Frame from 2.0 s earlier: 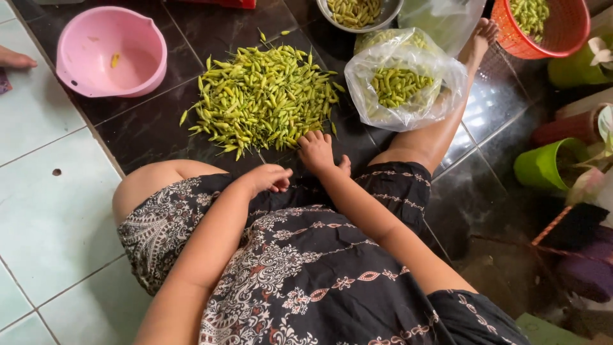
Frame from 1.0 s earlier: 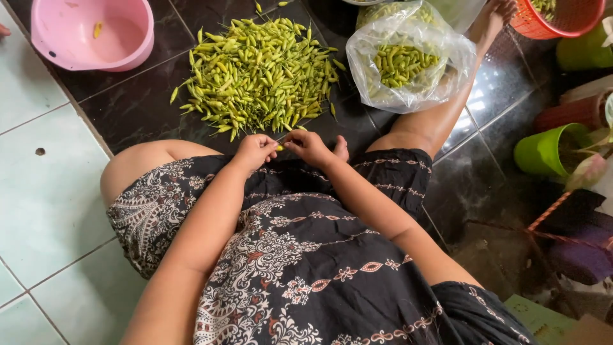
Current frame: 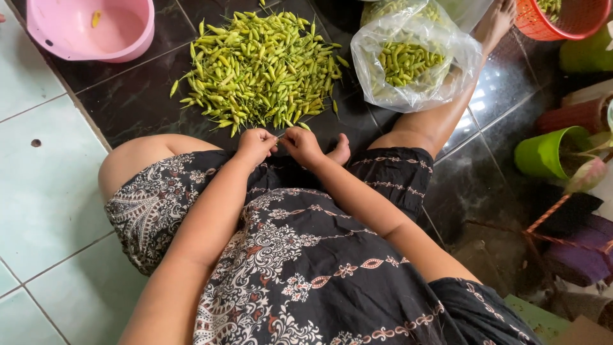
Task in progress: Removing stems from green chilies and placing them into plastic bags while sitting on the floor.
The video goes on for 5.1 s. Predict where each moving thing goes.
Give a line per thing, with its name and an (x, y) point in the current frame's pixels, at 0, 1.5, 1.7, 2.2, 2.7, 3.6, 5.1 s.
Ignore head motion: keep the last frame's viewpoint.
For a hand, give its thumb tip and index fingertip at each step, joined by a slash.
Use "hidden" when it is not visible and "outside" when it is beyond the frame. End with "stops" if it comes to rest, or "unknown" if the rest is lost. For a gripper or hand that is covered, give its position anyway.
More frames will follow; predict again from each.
right hand: (282, 143)/(286, 144) (287, 139)/(290, 137) (286, 141)/(289, 141) (287, 138)/(290, 138) (289, 126)/(294, 123) (284, 135)/(288, 136) (287, 138)/(289, 136)

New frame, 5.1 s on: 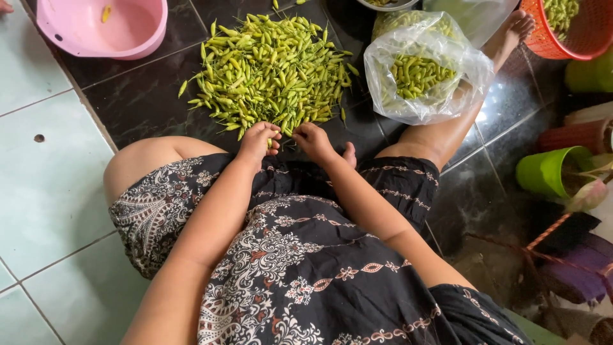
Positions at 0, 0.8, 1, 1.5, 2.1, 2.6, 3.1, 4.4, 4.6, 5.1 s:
handful of green chilies: (275, 137) (279, 141) (275, 144) (272, 148) (277, 138) (265, 137) (268, 145) (275, 138) (272, 137) (255, 128)
left hand: (273, 131)/(278, 130) (280, 136)/(279, 140) (277, 134)/(277, 136) (277, 132)/(280, 135) (278, 136)/(279, 135) (272, 133)/(273, 133) (271, 130)/(269, 129) (281, 136)/(278, 137) (276, 133)/(274, 135) (259, 116)/(257, 118)
right hand: (291, 138)/(294, 136) (291, 136)/(295, 138) (302, 138)/(306, 134) (296, 140)/(298, 134) (289, 141)/(290, 137) (297, 137)/(303, 137) (297, 122)/(303, 126) (290, 140)/(295, 143) (304, 131)/(310, 135) (287, 141)/(290, 141)

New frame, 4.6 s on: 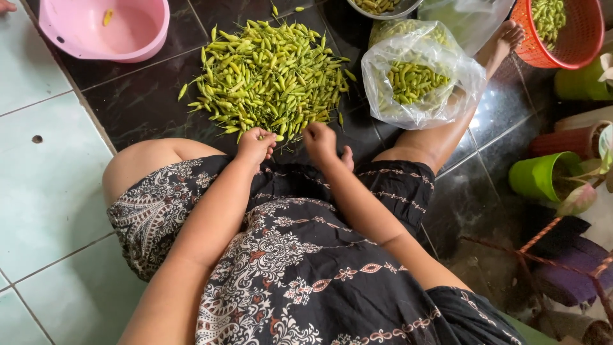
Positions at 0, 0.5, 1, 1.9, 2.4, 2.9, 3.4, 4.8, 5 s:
clear plastic bag of green chilies: (422, 75) (422, 75) (422, 75) (422, 75) (419, 68) (447, 54) (448, 59) stops
handful of green chilies: (270, 139) (253, 130) (275, 143) (273, 142) (269, 141) (274, 142) (415, 73) hidden hidden
left hand: (274, 134)/(272, 136) (257, 118)/(256, 120) (282, 136)/(280, 135) (282, 145)/(279, 145) (280, 127)/(278, 128) (283, 128)/(282, 129) (440, 51)/(426, 58) (172, 172)/(155, 164) (143, 193)/(134, 195)
right hand: (302, 133)/(307, 137) (285, 142)/(287, 142) (292, 128)/(293, 130) (298, 135)/(302, 134) (416, 67)/(420, 64) (486, 40)/(494, 29) (476, 163)/(475, 157) (453, 142)/(459, 135) (448, 138)/(454, 132)

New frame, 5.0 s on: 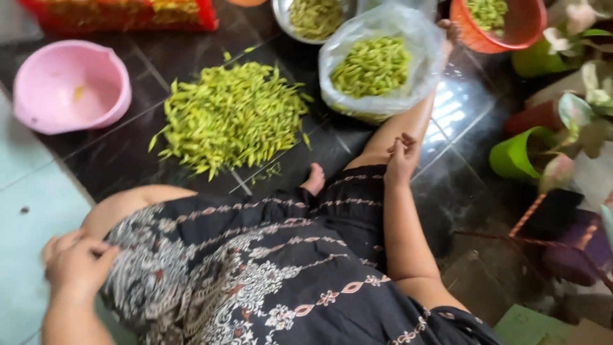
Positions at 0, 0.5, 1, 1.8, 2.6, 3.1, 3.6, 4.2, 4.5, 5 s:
handful of green chilies: hidden hidden hidden hidden (254, 181) (247, 177) (240, 185) (255, 182) (256, 183) (244, 178)
left hand: (112, 250)/(103, 254) (82, 230)/(84, 236) (208, 175)/(204, 176) (234, 176)/(233, 176) (252, 186)/(251, 187) (245, 179)/(251, 177) (245, 173)/(247, 178) (254, 181)/(254, 182) (256, 185)/(256, 182) (253, 178)/(250, 175)
right hand: (398, 140)/(402, 133) (374, 140)/(375, 135) (289, 149)/(290, 147) (282, 159)/(286, 155) (258, 181)/(263, 179) (277, 173)/(275, 163) (292, 164)/(295, 161) (262, 183)/(265, 179) (260, 184)/(263, 180) (258, 177)/(261, 176)

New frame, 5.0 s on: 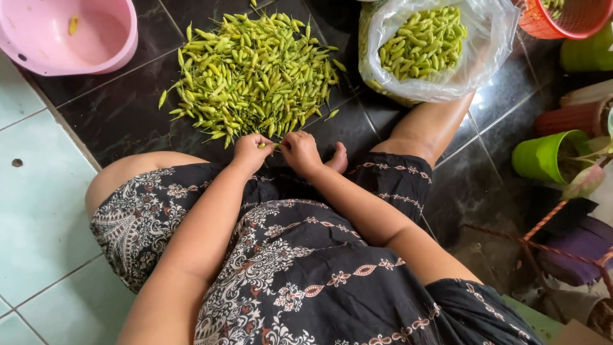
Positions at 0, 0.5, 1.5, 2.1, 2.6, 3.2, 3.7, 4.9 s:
left hand: (275, 147)/(273, 143) (265, 143)/(267, 137) (282, 153)/(280, 148) (280, 150)/(278, 152) (265, 133)/(269, 140) (266, 132)/(272, 134) (270, 131)/(272, 131) (283, 145)/(279, 148)
right hand: (282, 147)/(286, 147) (324, 121)/(326, 118) (299, 138)/(300, 136) (283, 142)/(287, 146) (290, 123)/(291, 117) (282, 91)/(284, 93) (286, 86)/(285, 88) (294, 123)/(295, 125)

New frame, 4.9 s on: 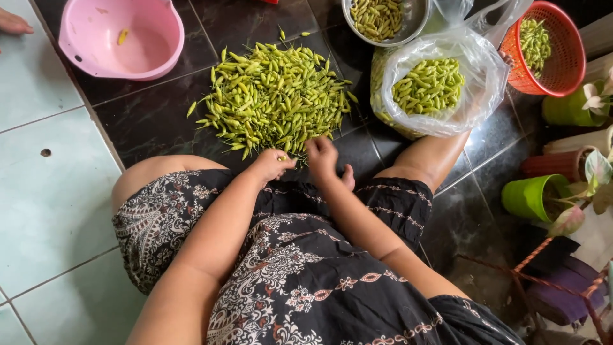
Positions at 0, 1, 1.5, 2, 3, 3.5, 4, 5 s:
handful of green chilies: (284, 159) (280, 153) (283, 163) (274, 155) (242, 135) (287, 157) (286, 162) (278, 158)
left hand: (295, 161)/(290, 165) (292, 152)/(293, 148) (299, 159)/(296, 160) (278, 137)/(279, 141) (238, 113)/(239, 115) (292, 151)/(289, 154) (293, 154)/(288, 158) (288, 143)/(286, 140)
right hand: (306, 142)/(308, 144) (314, 101)/(316, 101) (300, 154)/(302, 155) (316, 154)/(320, 146) (272, 128)/(272, 134) (300, 157)/(303, 161) (308, 155)/(314, 158) (308, 113)/(311, 109)

